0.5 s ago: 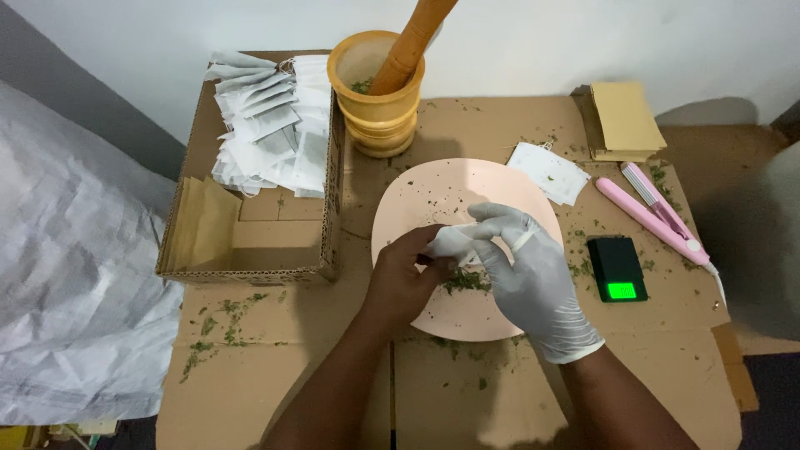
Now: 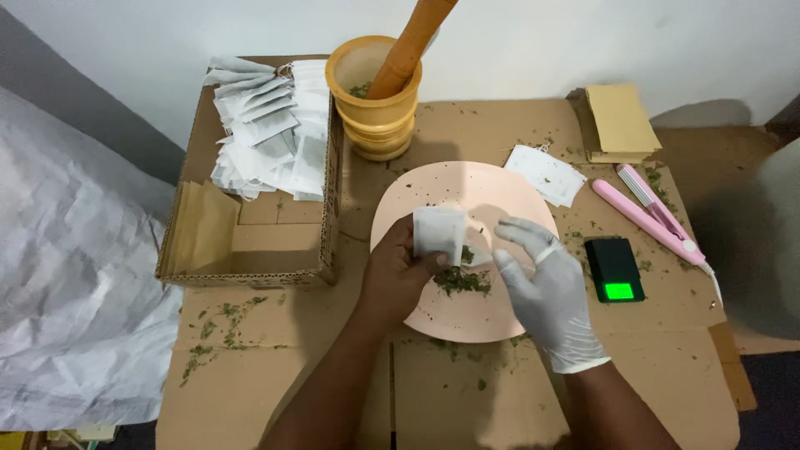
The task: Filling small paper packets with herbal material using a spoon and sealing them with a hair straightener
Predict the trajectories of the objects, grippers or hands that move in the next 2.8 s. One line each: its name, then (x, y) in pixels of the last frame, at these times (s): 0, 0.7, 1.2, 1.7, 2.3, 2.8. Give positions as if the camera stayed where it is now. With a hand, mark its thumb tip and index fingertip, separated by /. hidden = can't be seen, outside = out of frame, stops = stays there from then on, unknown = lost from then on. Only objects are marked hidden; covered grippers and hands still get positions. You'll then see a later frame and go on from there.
white paper tea packet: (439, 235) (421, 222) (423, 219) (426, 222) (433, 235) (441, 242)
white plastic spoon: (480, 257) (481, 259) (482, 257) (480, 259) (517, 220) (481, 216)
left hand: (445, 255)/(434, 217) (429, 237)/(415, 205) (430, 242)/(420, 209) (435, 242)/(420, 210) (425, 241)/(425, 242) (430, 247)/(432, 255)
right hand: (495, 250)/(496, 229) (506, 276)/(503, 265) (506, 271)/(501, 261) (504, 275)/(499, 267) (550, 240)/(550, 225) (543, 205)/(515, 215)

